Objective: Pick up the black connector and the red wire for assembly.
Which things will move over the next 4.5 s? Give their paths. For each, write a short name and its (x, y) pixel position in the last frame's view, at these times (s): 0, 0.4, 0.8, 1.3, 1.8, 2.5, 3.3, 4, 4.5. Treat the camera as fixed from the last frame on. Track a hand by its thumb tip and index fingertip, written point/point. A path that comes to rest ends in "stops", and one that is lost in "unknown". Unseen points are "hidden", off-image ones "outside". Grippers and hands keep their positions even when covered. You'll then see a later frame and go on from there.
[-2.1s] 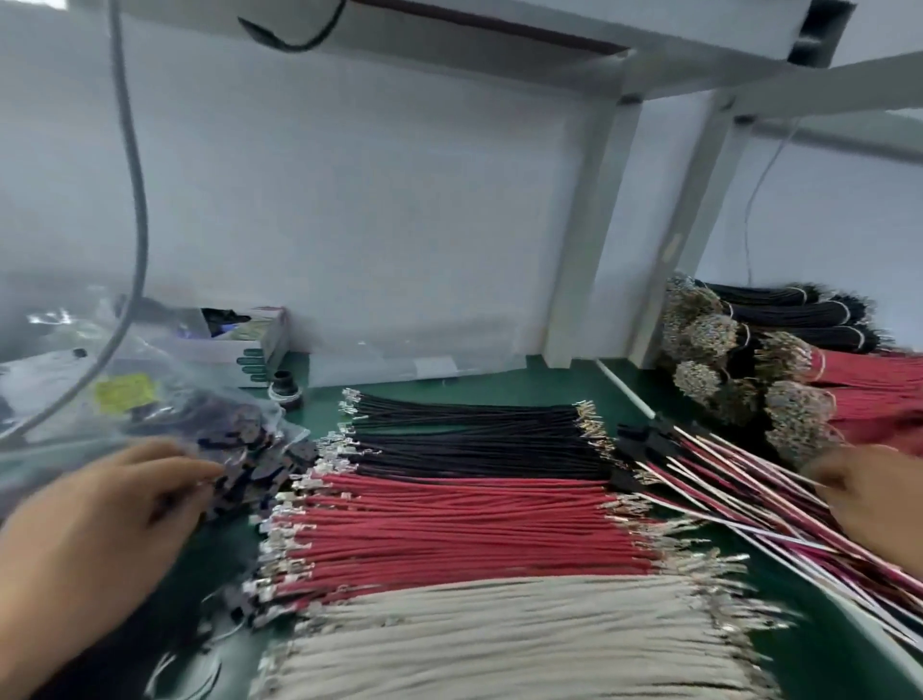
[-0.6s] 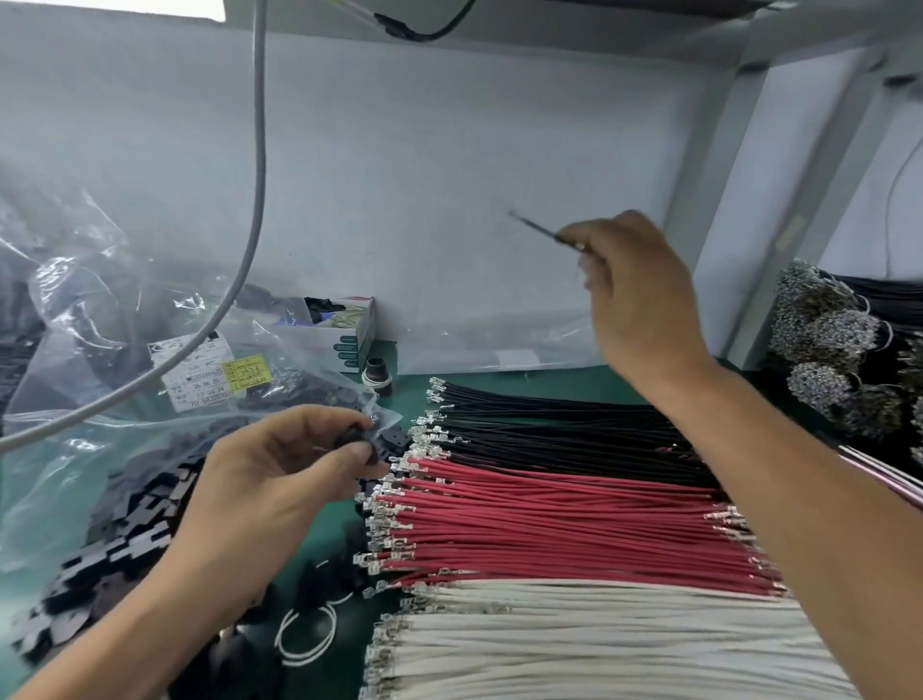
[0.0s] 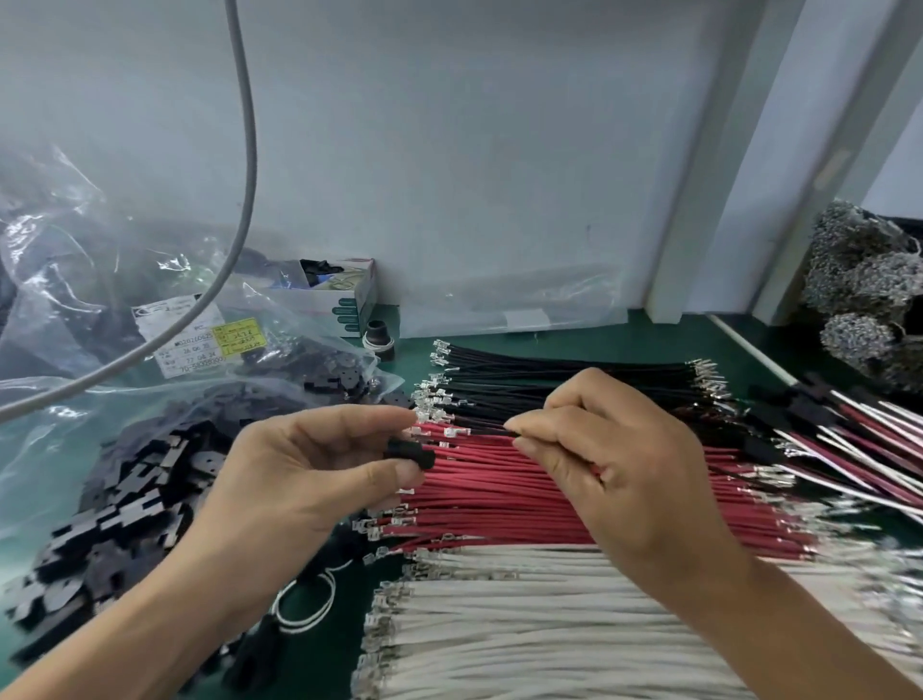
black plastic connector: (410, 455) (422, 467) (432, 486) (433, 482) (393, 427) (389, 417) (374, 408) (404, 423) (415, 439)
black wire with terminals: (493, 432) (486, 459) (475, 476) (469, 475) (617, 439) (612, 432) (523, 411) hidden hidden
red wire with terminals: hidden hidden hidden hidden hidden hidden (480, 451) (484, 427) (483, 438)
left hand: (414, 487)/(418, 432) (428, 500)/(430, 457) (439, 511)/(443, 464) (441, 515)/(443, 465) (403, 445)/(394, 404) (396, 437)/(389, 401) (375, 423)/(367, 386) (390, 429)/(403, 414) (406, 442)/(418, 430)
right hand: (522, 432)/(514, 423) (517, 450)/(508, 445) (492, 466)/(488, 466) (485, 463)/(484, 471) (461, 495)/(451, 472) (458, 487)/(452, 485) (509, 446)/(490, 449) (519, 431)/(497, 415) (535, 428)/(514, 423)

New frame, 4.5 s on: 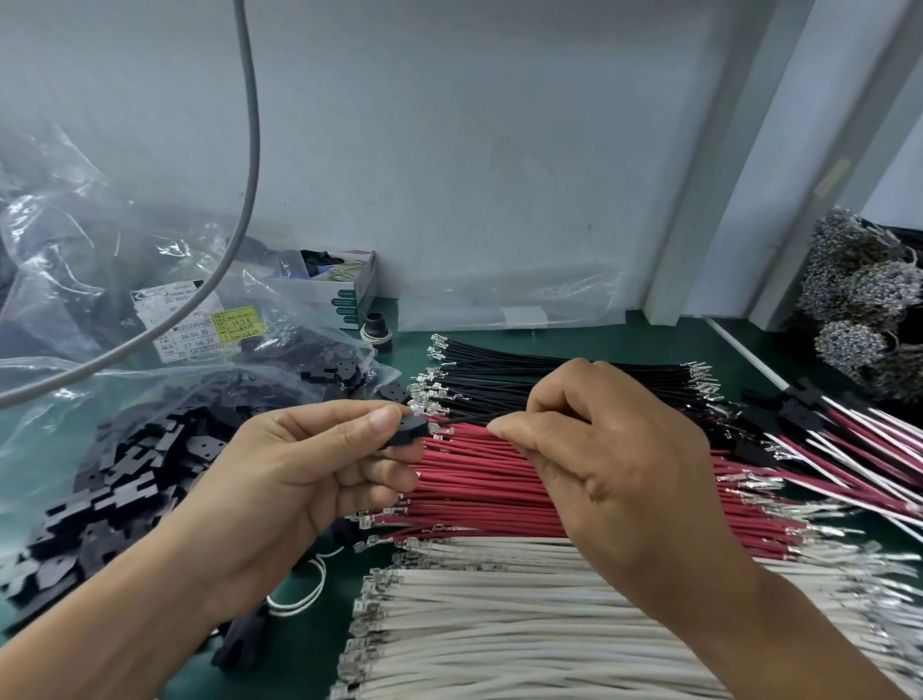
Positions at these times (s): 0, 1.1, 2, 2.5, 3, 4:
black plastic connector: (408, 429) (415, 459) (409, 456) (406, 450) (406, 452) (424, 482)
red wire with terminals: (476, 430) (466, 469) (529, 473) (467, 464) (461, 470) hidden
white wire with terminals: hidden hidden (474, 584) (473, 458) (465, 464) (460, 486)
left hand: (399, 430)/(412, 421) (424, 485)/(433, 445) (424, 474)/(425, 444) (415, 473)/(420, 436) (416, 482)/(425, 444) (444, 506)/(451, 483)
right hand: (528, 422)/(507, 416) (482, 462)/(481, 468) (410, 609)/(413, 588) (495, 464)/(488, 478) (489, 462)/(482, 467) (477, 473)/(486, 485)

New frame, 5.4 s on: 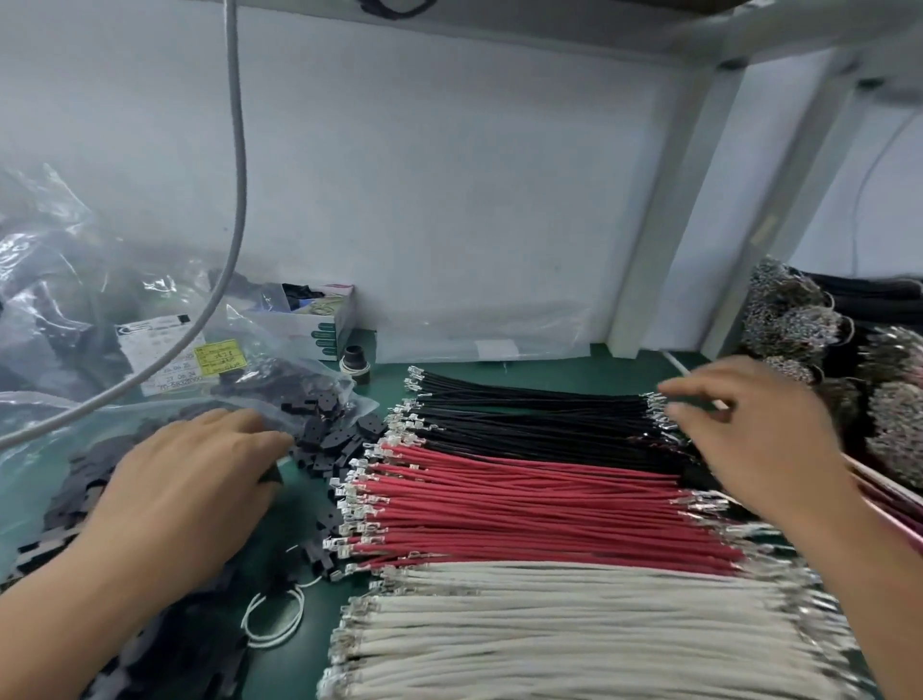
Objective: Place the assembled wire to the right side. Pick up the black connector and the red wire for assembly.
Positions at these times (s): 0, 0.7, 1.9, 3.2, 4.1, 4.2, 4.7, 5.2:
black plastic connector: hidden (311, 451) (393, 476) (403, 498) (358, 448) (351, 442) (383, 455) (384, 461)
black wire with terminals: hidden hidden (450, 468) (439, 491) (439, 448) (443, 445) hidden hidden
red wire with terminals: hidden hidden hidden hidden hidden (437, 481) (441, 461) (439, 466)

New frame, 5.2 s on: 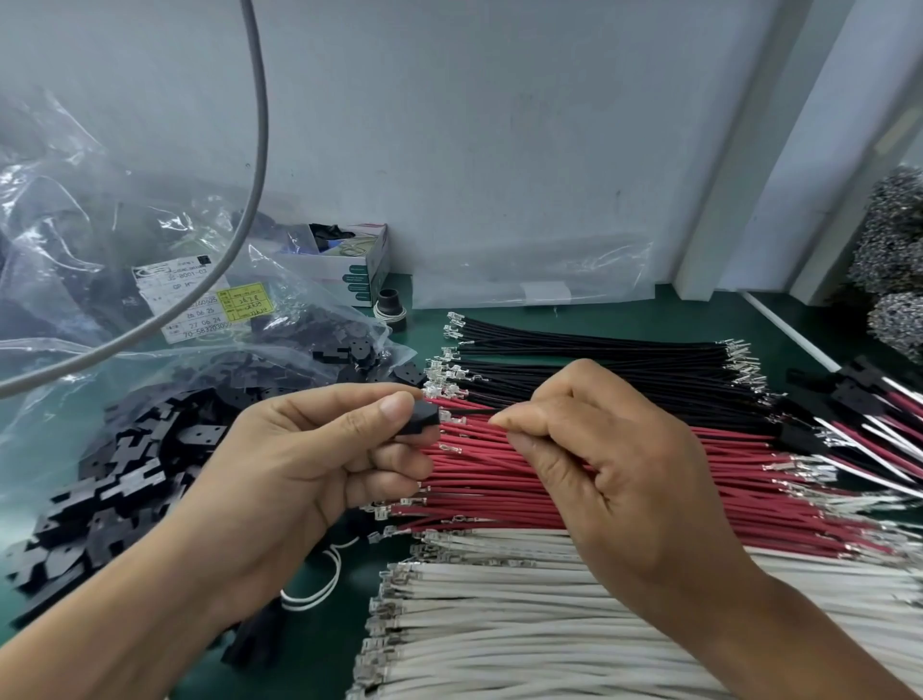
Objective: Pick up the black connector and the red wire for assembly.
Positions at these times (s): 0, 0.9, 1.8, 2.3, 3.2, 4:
black plastic connector: (418, 417) (419, 446) (415, 445) (411, 442) (411, 439) (415, 454)
red wire with terminals: (483, 423) (472, 453) (490, 455) (481, 453) hidden hidden
left hand: (409, 412)/(418, 403) (443, 476)/(454, 435) (439, 470)/(442, 432) (439, 465)/(442, 432) (433, 468)/(437, 430) (446, 485)/(460, 455)
right hand: (519, 419)/(498, 419) (494, 441)/(496, 448) (456, 559)/(468, 562) (451, 561)/(469, 544) (495, 441)/(497, 471) (487, 441)/(484, 454)

